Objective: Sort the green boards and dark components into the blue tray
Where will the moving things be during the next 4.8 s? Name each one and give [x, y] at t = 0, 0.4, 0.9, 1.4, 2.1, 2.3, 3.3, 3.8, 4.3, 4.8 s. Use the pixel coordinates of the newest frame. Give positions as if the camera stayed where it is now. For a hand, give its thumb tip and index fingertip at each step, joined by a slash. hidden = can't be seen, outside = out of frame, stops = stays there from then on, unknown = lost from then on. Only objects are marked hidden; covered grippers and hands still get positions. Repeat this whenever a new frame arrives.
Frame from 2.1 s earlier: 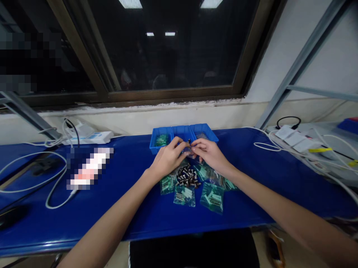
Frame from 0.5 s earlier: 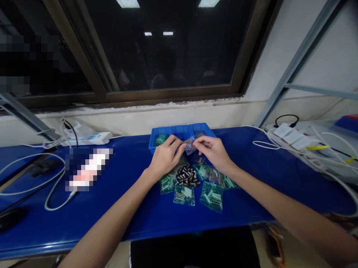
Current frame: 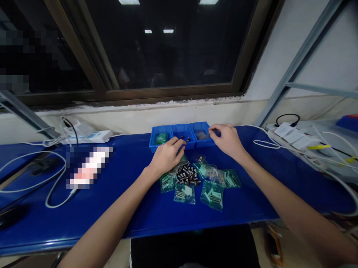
small dark component: hidden hidden hidden [189, 157] [189, 150] stops
left hand: [183, 147]/[186, 145] [182, 149]/[185, 148] [182, 151]/[183, 152] [183, 151]/[184, 151] [188, 154]/[186, 153] [187, 151]/[186, 153] [187, 151]/[188, 148] [185, 150]/[187, 147] [188, 151]/[185, 151] [189, 151]/[187, 151]
right hand: [212, 132]/[208, 132] [200, 144]/[196, 145] [190, 163]/[190, 165] [191, 157]/[189, 161] [191, 151]/[188, 152] [190, 154]/[188, 153] [192, 152]/[190, 154] [189, 151]/[191, 156] [192, 148]/[190, 150] [192, 152]/[192, 155]

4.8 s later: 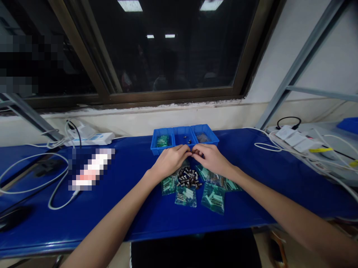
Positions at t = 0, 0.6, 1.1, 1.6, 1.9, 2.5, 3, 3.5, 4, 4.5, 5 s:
small clear plastic bag: hidden hidden hidden hidden hidden hidden [185, 154] [193, 149] stops
left hand: [190, 153]/[188, 154] [188, 154]/[189, 153] [183, 147]/[183, 147] [188, 165]/[183, 156] [188, 166]/[186, 156] [190, 159]/[188, 154] [178, 150]/[184, 150] [186, 156]/[191, 149] [186, 150]/[188, 149] [185, 150]/[188, 146] [187, 151]/[191, 147]
right hand: [193, 154]/[193, 157] [192, 151]/[192, 151] [193, 146]/[191, 138] [191, 158]/[189, 160] [191, 161]/[187, 163] [191, 159]/[188, 159] [190, 159]/[188, 159] [197, 147]/[198, 145] [193, 147]/[190, 148] [192, 150]/[191, 154] [193, 147]/[195, 154]

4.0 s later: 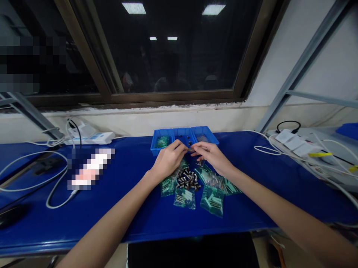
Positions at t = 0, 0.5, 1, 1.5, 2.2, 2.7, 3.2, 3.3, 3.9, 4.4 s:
small clear plastic bag: [190, 151] [189, 150] [191, 150] [188, 149] [190, 147] [190, 148] [189, 148] [189, 148] [203, 139] [203, 139]
left hand: [186, 151]/[188, 151] [185, 151]/[188, 147] [187, 152]/[191, 148] [185, 150]/[187, 150] [186, 152]/[191, 142] [186, 150]/[187, 147] [188, 153]/[189, 149] [187, 152]/[188, 151] [182, 150]/[184, 149] [179, 157]/[181, 156]
right hand: [194, 149]/[191, 149] [192, 152]/[191, 155] [193, 149]/[195, 155] [194, 152]/[190, 150] [193, 149]/[192, 148] [191, 152]/[190, 153] [193, 148]/[193, 154] [193, 148]/[192, 152] [207, 138]/[205, 134] [189, 164]/[183, 163]

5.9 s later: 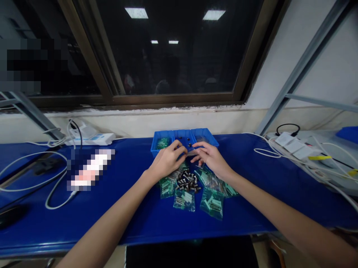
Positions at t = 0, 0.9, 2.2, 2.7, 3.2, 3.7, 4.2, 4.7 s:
small clear plastic bag: [190, 153] [190, 152] [191, 147] [188, 150] [200, 139] [203, 141] stops
left hand: [186, 155]/[186, 153] [185, 154]/[189, 149] [187, 154]/[189, 149] [184, 149]/[186, 150] [182, 149]/[186, 145] [178, 155]/[182, 156] [176, 157]/[178, 159] [179, 158]/[178, 158]
right hand: [195, 150]/[193, 147] [191, 151]/[193, 157] [190, 154]/[189, 159] [193, 151]/[189, 151] [204, 140]/[202, 139] [193, 158]/[190, 159] [187, 170]/[185, 164] [190, 167]/[187, 162]

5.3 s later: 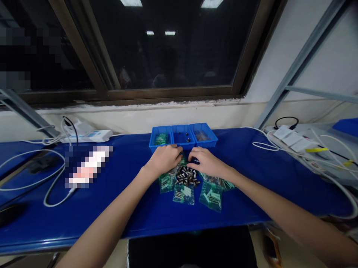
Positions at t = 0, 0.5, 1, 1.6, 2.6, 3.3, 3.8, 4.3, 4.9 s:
small dark component: hidden hidden [189, 150] [189, 150] [187, 149] [188, 147] [189, 135] hidden hidden
bagged green board with pin headers: [183, 194] [183, 194] [183, 194] [183, 194] [183, 194] [183, 194] [183, 194] [185, 194] [194, 199]
bagged green board with pin headers: [211, 197] [211, 197] [211, 197] [211, 197] [211, 197] [211, 197] [211, 197] [208, 192] [192, 159]
bagged green board with pin headers: [167, 183] [167, 183] [167, 183] [167, 183] [167, 183] [167, 183] [167, 183] [164, 174] [160, 163]
bagged green board with pin headers: [210, 179] [210, 179] [210, 179] [210, 179] [210, 179] [210, 179] [210, 179] [205, 170] hidden
bagged green board with pin headers: [178, 166] [178, 166] [178, 166] [178, 166] [178, 166] [178, 166] [178, 166] [176, 160] [177, 158]
left hand: [180, 154]/[179, 153] [182, 153]/[182, 154] [187, 153]/[185, 153] [188, 153]/[186, 151] [186, 152]/[186, 151] [187, 151]/[184, 153] [177, 141]/[178, 138] [176, 184]/[174, 160] [186, 189]/[184, 165]
right hand: [188, 165]/[190, 163] [190, 161]/[188, 163] [191, 153]/[189, 152] [193, 152]/[186, 152] [189, 151]/[190, 154] [190, 150]/[188, 151] [190, 133]/[191, 132] [215, 198]/[213, 171] [196, 163]/[195, 151]

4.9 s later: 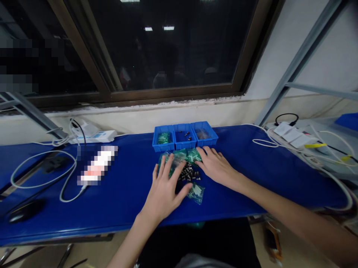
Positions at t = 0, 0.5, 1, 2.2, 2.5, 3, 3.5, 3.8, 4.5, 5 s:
bagged green board with pin headers: [196, 194] [199, 181] [202, 178] hidden hidden hidden hidden hidden hidden hidden
bagged green board with pin headers: [163, 161] [162, 168] [164, 170] [172, 180] stops
left hand: [189, 184]/[186, 163] [198, 182]/[193, 172] [199, 178]/[196, 177] [186, 151]/[188, 150] [185, 151]/[187, 149] [185, 150]/[186, 149] [189, 154]/[188, 153] [191, 155]/[189, 154] [190, 153]/[193, 149] [189, 153]/[190, 150]
right hand: [197, 160]/[196, 149] [194, 156]/[189, 149] [204, 157]/[196, 154] [206, 156]/[200, 151] [201, 174]/[198, 173] [199, 171]/[199, 175] [196, 149]/[192, 148] [196, 151]/[191, 151] [194, 152]/[191, 151] [192, 153]/[194, 154]

